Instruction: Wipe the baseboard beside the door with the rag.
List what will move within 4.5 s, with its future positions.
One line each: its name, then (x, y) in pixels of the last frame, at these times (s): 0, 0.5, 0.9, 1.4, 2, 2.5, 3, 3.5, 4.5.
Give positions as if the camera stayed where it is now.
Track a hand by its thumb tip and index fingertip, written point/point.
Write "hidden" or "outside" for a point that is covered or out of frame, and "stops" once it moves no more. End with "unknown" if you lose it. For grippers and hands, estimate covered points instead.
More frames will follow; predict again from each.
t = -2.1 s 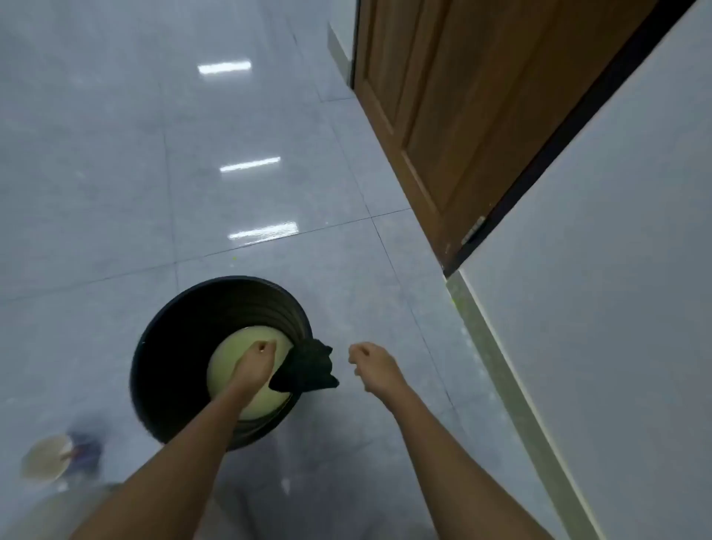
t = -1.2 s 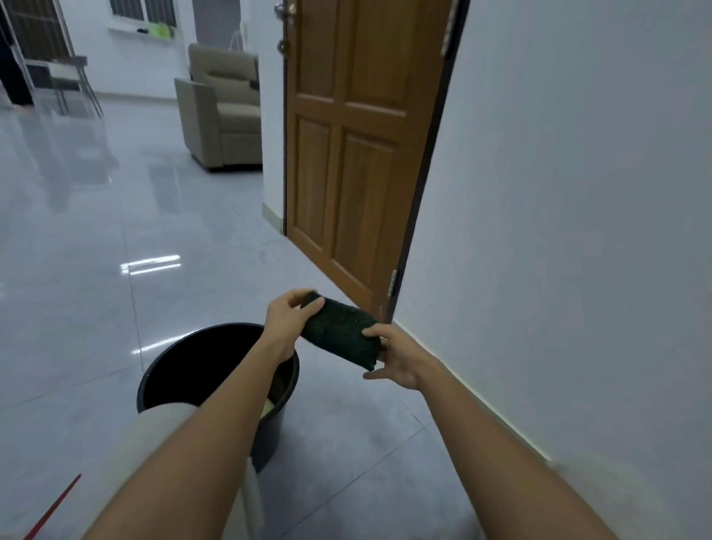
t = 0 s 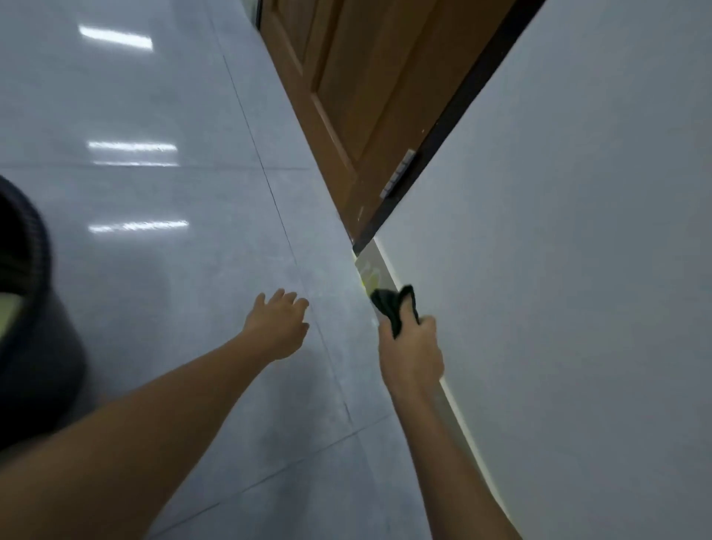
dark green rag: (393, 306) (360, 281) (355, 265) (355, 261) (360, 298) (361, 316) (346, 280) (384, 305) (390, 329)
right hand: (387, 316)/(408, 289) (367, 290)/(365, 272) (360, 274)/(362, 258) (366, 270)/(367, 258) (362, 307)/(368, 295) (363, 320)/(372, 308) (347, 291)/(353, 279) (383, 318)/(396, 294) (388, 341)/(399, 315)

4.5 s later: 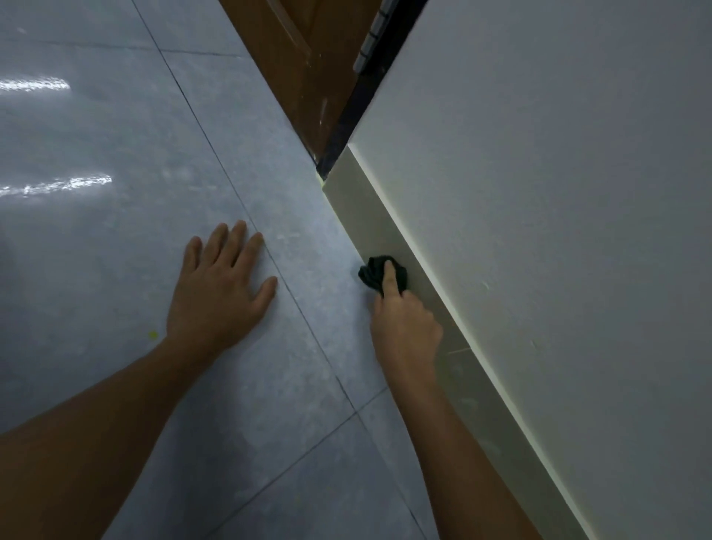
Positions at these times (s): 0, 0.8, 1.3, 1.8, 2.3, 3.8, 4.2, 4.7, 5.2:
dark green rag: (383, 274) (416, 317) (422, 322) (438, 342) (442, 350) (473, 458) (475, 473) (482, 463) (460, 463)
left hand: (272, 275)/(253, 234) (350, 357)/(339, 307) (346, 352)/(335, 299) (355, 353)/(345, 301) (361, 362)/(347, 308) (410, 428)/(397, 369) (408, 431)/(395, 372) (411, 433)/(397, 372) (411, 443)/(394, 382)
right hand: (381, 290)/(392, 253) (415, 333)/(428, 295) (419, 342)/(434, 303) (426, 375)/(449, 343) (426, 382)/(450, 349) (472, 485)/(479, 442) (481, 487)/(485, 443) (484, 476)/(494, 433) (448, 511)/(465, 469)

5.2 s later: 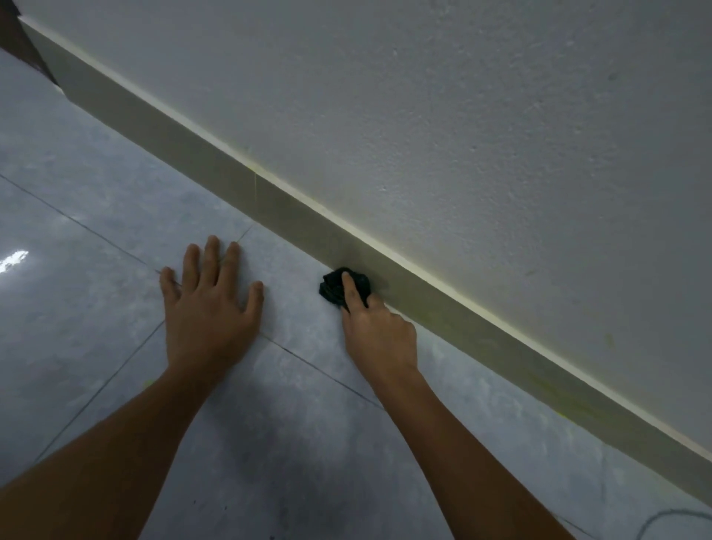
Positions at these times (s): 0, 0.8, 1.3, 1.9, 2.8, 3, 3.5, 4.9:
dark green rag: (344, 287) (368, 274) (398, 294) (407, 312) (382, 278) (454, 339) (453, 358) hidden
left hand: (260, 283)/(231, 241) (327, 306)/(305, 264) (338, 318)/(308, 273) (345, 320)/(316, 272) (346, 324)/(322, 275) (341, 318)/(318, 270) (396, 351)/(375, 299) (419, 352)/(376, 305)
right hand: (348, 331)/(349, 290) (373, 309)/(372, 268) (410, 327)/(406, 285) (418, 347)/(414, 305) (407, 300)/(388, 263) (469, 369)/(459, 324) (456, 386)/(451, 355) unknown

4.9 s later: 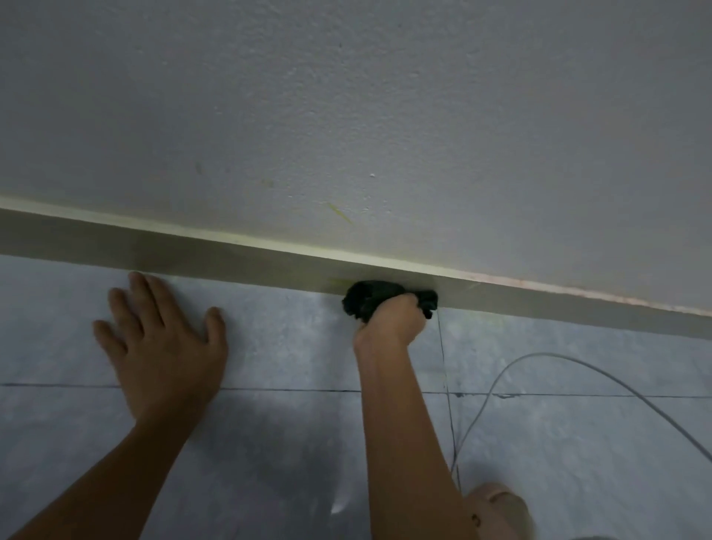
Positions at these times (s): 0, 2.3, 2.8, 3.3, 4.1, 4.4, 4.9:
dark green rag: hidden (269, 286) (277, 288) (285, 290) (361, 302) (376, 299) (371, 304)
left hand: (214, 310)/(145, 282) (183, 321)/(118, 271) (177, 315)/(113, 266) (165, 319)/(102, 270) (166, 322)/(108, 276) (183, 319)/(125, 272) (166, 325)/(107, 278)

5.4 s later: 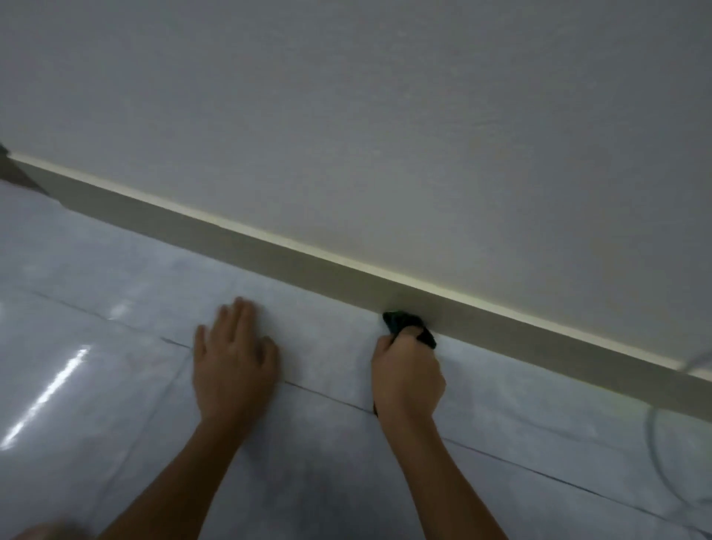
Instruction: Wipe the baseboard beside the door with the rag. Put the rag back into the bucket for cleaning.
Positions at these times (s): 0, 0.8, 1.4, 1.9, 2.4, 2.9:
dark green rag: (407, 327) (213, 283) (198, 244) (116, 242) hidden hidden
left hand: (269, 336)/(247, 300) (147, 311)/(97, 280) (140, 314)/(100, 281) (42, 247)/(71, 238) unknown
right hand: (395, 330)/(414, 318) (217, 285)/(194, 251) (232, 261)/(206, 223) (70, 206)/(106, 207) unknown

